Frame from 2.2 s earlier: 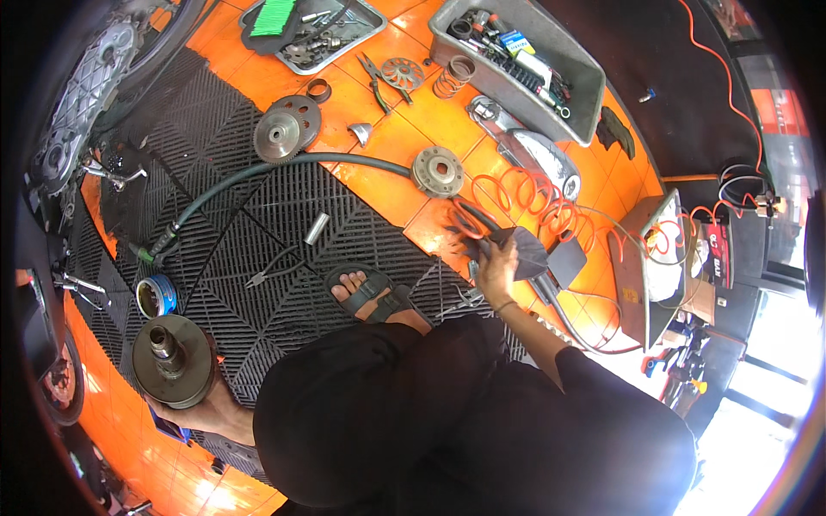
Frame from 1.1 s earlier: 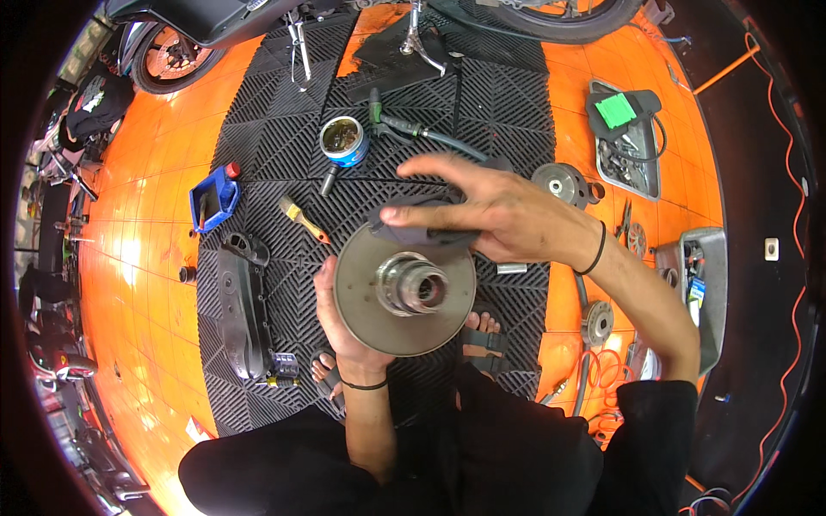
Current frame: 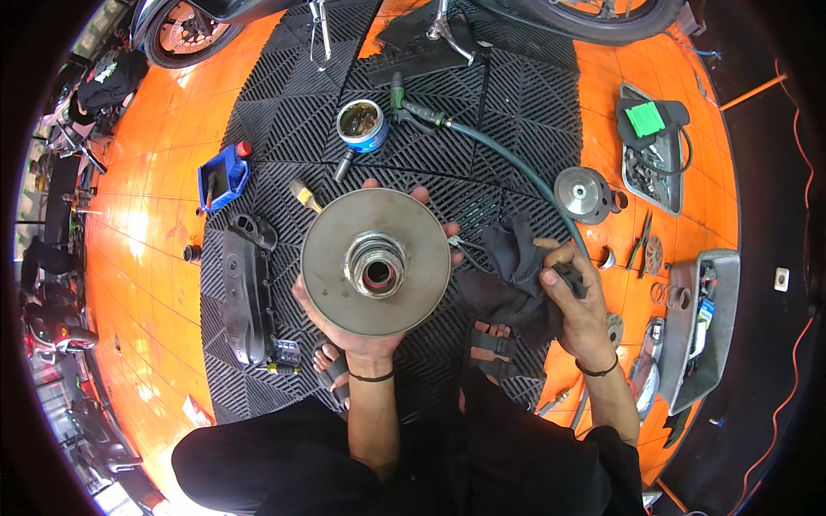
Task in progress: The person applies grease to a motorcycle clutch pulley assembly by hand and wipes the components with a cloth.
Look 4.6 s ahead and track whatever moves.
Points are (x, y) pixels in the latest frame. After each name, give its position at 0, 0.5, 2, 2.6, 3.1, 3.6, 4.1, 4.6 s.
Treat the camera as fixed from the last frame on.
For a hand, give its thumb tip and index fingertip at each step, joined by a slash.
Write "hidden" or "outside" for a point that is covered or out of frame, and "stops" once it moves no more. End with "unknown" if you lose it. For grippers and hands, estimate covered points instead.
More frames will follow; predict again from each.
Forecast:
round metal clutch pulley with shaft: (376, 262) (414, 249) (406, 259) (396, 270) (384, 252) (369, 237) (405, 236) (428, 240)
dark gray cloth: (514, 275) (459, 264) (431, 287) (421, 316) (439, 356) (494, 318) (484, 327) (484, 327)
dark metal collar sleeve: (618, 201) (618, 201) (618, 201) (618, 201) (618, 201) (618, 201) (615, 201) (574, 246)
left hand: (288, 279)/(371, 185) (344, 248)/(417, 208) (345, 270)/(385, 203) (372, 304)/(348, 216) (335, 260)/(358, 208) (324, 235)/(357, 200) (355, 225)/(390, 185) (397, 235)/(408, 185)
right hand: (539, 275)/(541, 253) (490, 283)/(486, 247) (466, 296)/(453, 262) (458, 325)/(437, 288) (439, 354)/(431, 322) (484, 302)/(499, 291) (622, 210)/(620, 187) (569, 265)/(587, 228)

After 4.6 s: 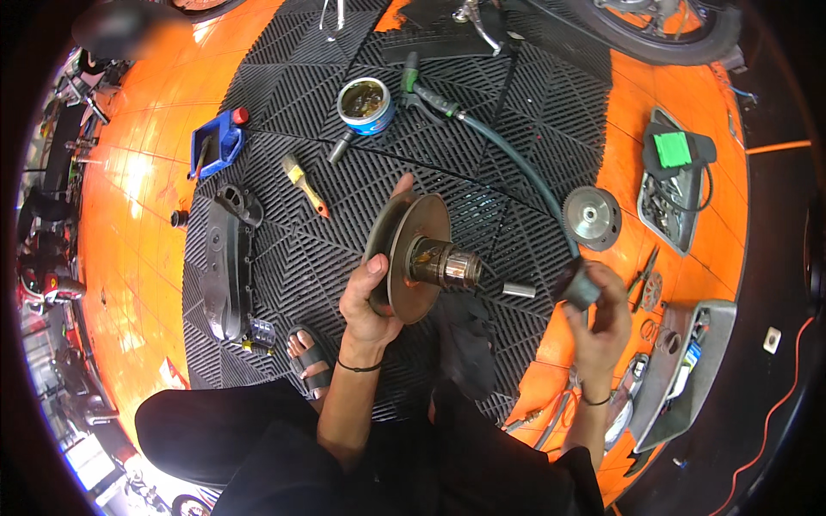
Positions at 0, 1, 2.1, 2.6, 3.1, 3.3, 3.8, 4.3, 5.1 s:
round metal clutch pulley with shaft: (416, 258) (379, 327) (482, 349) (509, 358) (505, 346) (501, 335) (474, 330) (478, 330) (506, 330)
dark metal collar sleeve: (577, 286) (442, 330) hidden hidden hidden hidden hidden hidden hidden
left hand: (378, 255)/(406, 187) (384, 370)/(408, 218) (484, 396)/(469, 260) (495, 406)/(529, 302) (505, 384)/(520, 279) (511, 372)/(498, 264) (461, 279)/(477, 262) (478, 311)/(467, 252) (475, 323)/(475, 247)
right hand: (567, 302)/(595, 268) (462, 338)/(458, 295) (453, 353)/(468, 321) (476, 377)/(478, 341) (478, 348)/(485, 324) (480, 332)/(487, 305) (485, 313)/(495, 294) (471, 329)/(483, 291) (498, 352)/(511, 294)

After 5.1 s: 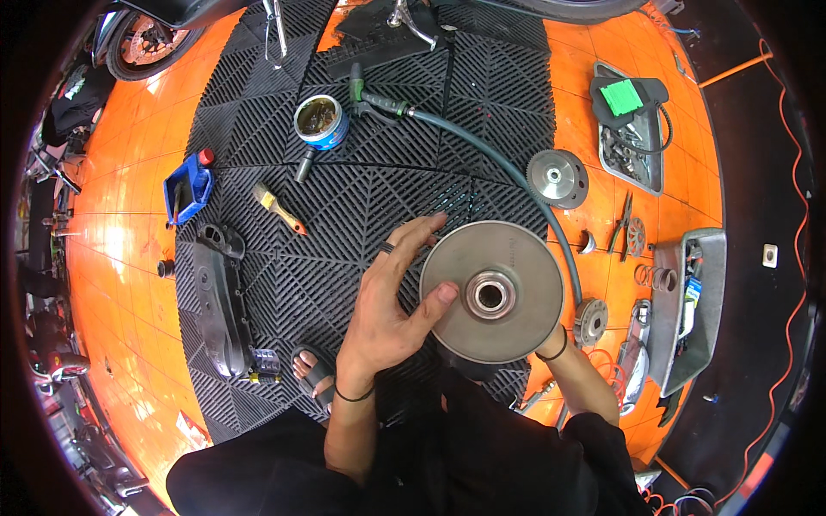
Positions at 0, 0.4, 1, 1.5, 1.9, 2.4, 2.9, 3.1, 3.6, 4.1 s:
round metal clutch pulley with shaft: (490, 292) (496, 308) (441, 261) (388, 251) (374, 251) (374, 266) stops
dark gray cloth: (472, 361) (472, 361) (472, 361) (472, 361) (472, 361) (472, 361) (466, 326) (496, 272) (446, 282) (424, 258)
dark metal collar sleeve: hidden hidden hidden (393, 251) (376, 249) (375, 267) stops
left hand: (457, 288)/(440, 219) (432, 310)/(436, 227) (442, 332)/(420, 203) (312, 246)/(369, 218) (316, 233)/(363, 219) (302, 231)/(315, 225) (423, 239)/(429, 228) (472, 278)/(452, 219) (377, 230)/(366, 205) (363, 194)/(380, 198)
right hand: (492, 320)/(490, 261) (485, 325)/(479, 266) (427, 298)/(432, 244) (399, 284)/(416, 229) (379, 275)/(389, 231) (385, 284)/(381, 249) (464, 294)/(460, 280) (480, 242)/(467, 225) (379, 313)/(389, 239) (381, 294)/(400, 222)

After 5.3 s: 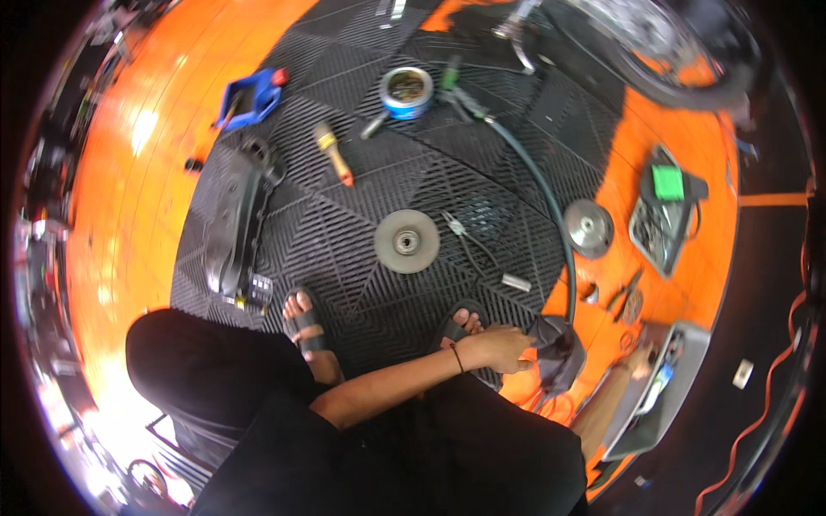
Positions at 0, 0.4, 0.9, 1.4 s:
dark gray cloth: (556, 352) (562, 361) (562, 361) (599, 359)
large metal coil spring: (636, 346) (511, 270) (411, 245) (406, 241)
left hand: (529, 368)/(530, 341) (485, 219)/(463, 229) (381, 199)/(375, 191) (408, 199)/(400, 186)
right hand: (654, 336)/(646, 350) (508, 285)/(535, 257) (401, 258)/(417, 223) (507, 324)/(533, 313)

